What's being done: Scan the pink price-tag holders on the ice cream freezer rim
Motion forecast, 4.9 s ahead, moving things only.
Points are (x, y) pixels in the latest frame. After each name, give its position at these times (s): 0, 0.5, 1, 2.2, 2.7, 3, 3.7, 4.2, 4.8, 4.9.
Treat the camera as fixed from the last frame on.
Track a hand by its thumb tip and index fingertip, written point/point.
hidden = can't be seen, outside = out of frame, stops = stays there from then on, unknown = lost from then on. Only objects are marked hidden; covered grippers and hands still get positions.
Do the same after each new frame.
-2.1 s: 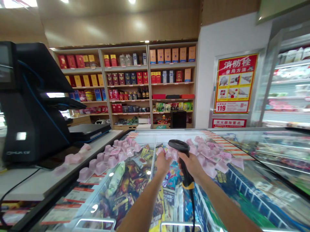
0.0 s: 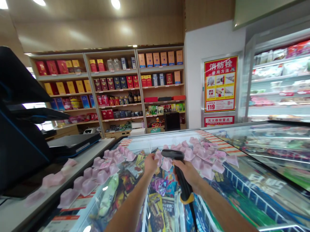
black and yellow barcode scanner: (180, 174) (178, 174) (175, 178) (179, 176) (179, 177) (176, 179) (174, 183) (173, 187) (181, 175) (182, 173)
small pink plastic cup: hidden hidden (134, 156) (149, 167) (156, 166) hidden hidden hidden hidden hidden
small pink plastic cup: hidden hidden hidden hidden hidden (104, 168) (125, 169) (135, 160) (153, 172) (156, 171)
left hand: (157, 157)/(156, 156) (132, 157)/(133, 152) (135, 158)/(136, 153) (146, 170)/(150, 161) (153, 163)/(154, 155) (116, 167)/(121, 163) (125, 162)/(126, 161) (131, 162)/(131, 156) (150, 170)/(153, 160) (152, 168)/(154, 159)
right hand: (174, 161)/(174, 171) (172, 162)/(173, 171) (168, 165)/(169, 173) (172, 163)/(172, 173) (172, 163)/(171, 171) (169, 166)/(168, 174) (166, 170)/(167, 180) (166, 171)/(167, 184) (173, 162)/(175, 170) (175, 161)/(177, 169)

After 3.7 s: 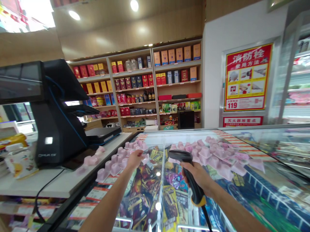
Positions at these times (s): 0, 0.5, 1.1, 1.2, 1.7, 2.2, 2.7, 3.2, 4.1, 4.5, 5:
black and yellow barcode scanner: (190, 175) (189, 178) (197, 169) (197, 168) (205, 161) (178, 176) (180, 181) (193, 168) (190, 170) (174, 182) (172, 193)
small pink plastic cup: (145, 159) (153, 151) (170, 164) (172, 163) (171, 160) hidden hidden hidden hidden hidden hidden
small pink plastic cup: hidden hidden hidden hidden hidden (139, 156) (147, 156) (154, 158) (169, 161) hidden hidden
small pink plastic cup: hidden hidden hidden hidden (102, 175) (102, 175) (102, 175) (102, 175) (102, 175) (101, 176) (138, 162)
left hand: (144, 153)/(145, 152) (149, 153)/(149, 148) (166, 162)/(168, 154) (167, 161)/(170, 153) (144, 159)/(145, 151) (138, 154)/(139, 153) (143, 152)/(146, 152) unknown
right hand: (182, 163)/(183, 172) (182, 163)/(183, 175) (189, 157)/(191, 164) (191, 156)/(192, 163) (200, 151)/(201, 156) (172, 166)/(173, 176) (174, 167)/(175, 178) (188, 155)/(188, 165) (185, 158)/(185, 167) (167, 169)/(169, 179) (163, 180)/(166, 189)

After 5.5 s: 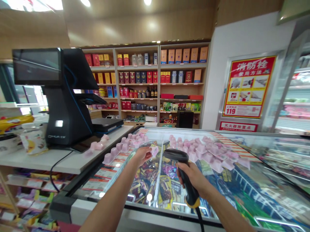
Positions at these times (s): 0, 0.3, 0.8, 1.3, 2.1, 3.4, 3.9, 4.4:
black and yellow barcode scanner: (184, 176) (187, 172) (200, 166) (192, 164) (170, 172) (197, 167) (184, 167) (180, 166)
small pink plastic cup: (155, 151) (158, 150) (171, 153) (171, 154) hidden hidden hidden hidden
small pink plastic cup: (108, 159) (108, 159) (108, 159) (108, 159) (121, 157) (176, 156) hidden hidden
small pink plastic cup: hidden hidden hidden hidden hidden hidden (136, 143) (142, 148)
left hand: (152, 146)/(153, 147) (155, 146)/(157, 147) (170, 156)/(170, 151) (157, 152)/(156, 145) (123, 149)/(123, 150) (176, 162)/(175, 155) (139, 145)/(139, 141) (141, 141)/(139, 141)
right hand: (178, 163)/(178, 173) (182, 160)/(181, 169) (196, 154)/(194, 161) (188, 153)/(188, 160) (165, 161)/(165, 171) (192, 155)/(192, 165) (180, 155)/(179, 164) (175, 155)/(175, 163)

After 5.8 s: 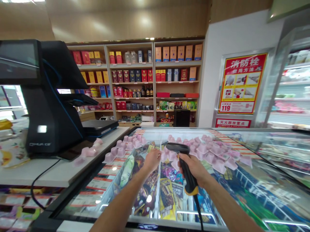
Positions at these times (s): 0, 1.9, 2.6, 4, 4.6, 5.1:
black and yellow barcode scanner: (185, 168) (184, 159) (178, 165) (180, 159) (180, 161) (166, 167)
small pink plastic cup: (108, 158) (108, 158) (110, 156) (157, 158) (162, 155) hidden
left hand: (157, 156)/(161, 155) (151, 147)/(150, 146) (126, 151)/(125, 146) (156, 159)/(156, 155) (154, 154)/(152, 148) (118, 155)/(116, 152)
right hand: (180, 154)/(179, 162) (180, 147)/(179, 155) (174, 154)/(174, 162) (175, 148)/(176, 156) (175, 150)/(175, 158) (160, 156)/(161, 163)

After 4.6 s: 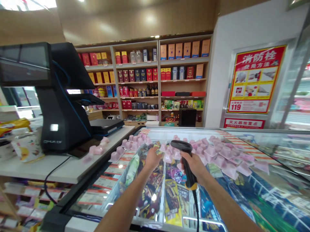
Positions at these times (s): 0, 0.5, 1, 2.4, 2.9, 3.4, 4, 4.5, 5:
black and yellow barcode scanner: (186, 164) (172, 170) (167, 191) (191, 167) (177, 166) (168, 173) (175, 179) (185, 171) (179, 169)
small pink plastic cup: (115, 157) (118, 153) (141, 151) (176, 156) hidden hidden hidden hidden hidden
small pink plastic cup: hidden hidden hidden (120, 152) (124, 151) (128, 150) (141, 151) (165, 162) (162, 163)
left hand: (159, 154)/(157, 148) (123, 154)/(122, 152) (138, 145)/(139, 145) (175, 162)/(176, 155) (131, 149)/(130, 144) (131, 146)/(131, 146) (141, 145)/(142, 144) (162, 161)/(163, 155) (140, 147)/(138, 144)
right hand: (181, 152)/(182, 161) (165, 158)/(166, 165) (160, 175)/(161, 186) (186, 155)/(186, 164) (171, 155)/(172, 163) (163, 162)/(164, 169) (169, 164)/(169, 173) (179, 158)/(180, 168) (173, 157)/(174, 166)

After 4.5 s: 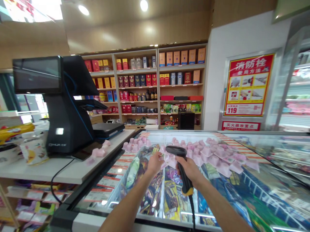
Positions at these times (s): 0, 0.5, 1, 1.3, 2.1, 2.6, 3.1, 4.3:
black and yellow barcode scanner: (182, 169) (176, 167) (172, 168) (169, 170) (160, 182) (174, 182) (188, 169) (178, 169)
small pink plastic cup: hidden hidden hidden (134, 149) (138, 153) (147, 155) (163, 167) (161, 160)
left hand: (161, 162)/(162, 156) (141, 149)/(139, 146) (134, 149)/(132, 147) (137, 152)/(136, 150) (134, 150)/(137, 150) (144, 150)/(147, 150) (160, 167)/(163, 161) unknown
right hand: (176, 157)/(178, 166) (171, 156)/(172, 164) (167, 159)/(168, 166) (163, 160)/(164, 168) (156, 169)/(156, 180) (170, 164)/(168, 174) (184, 157)/(183, 165) (173, 158)/(173, 167)

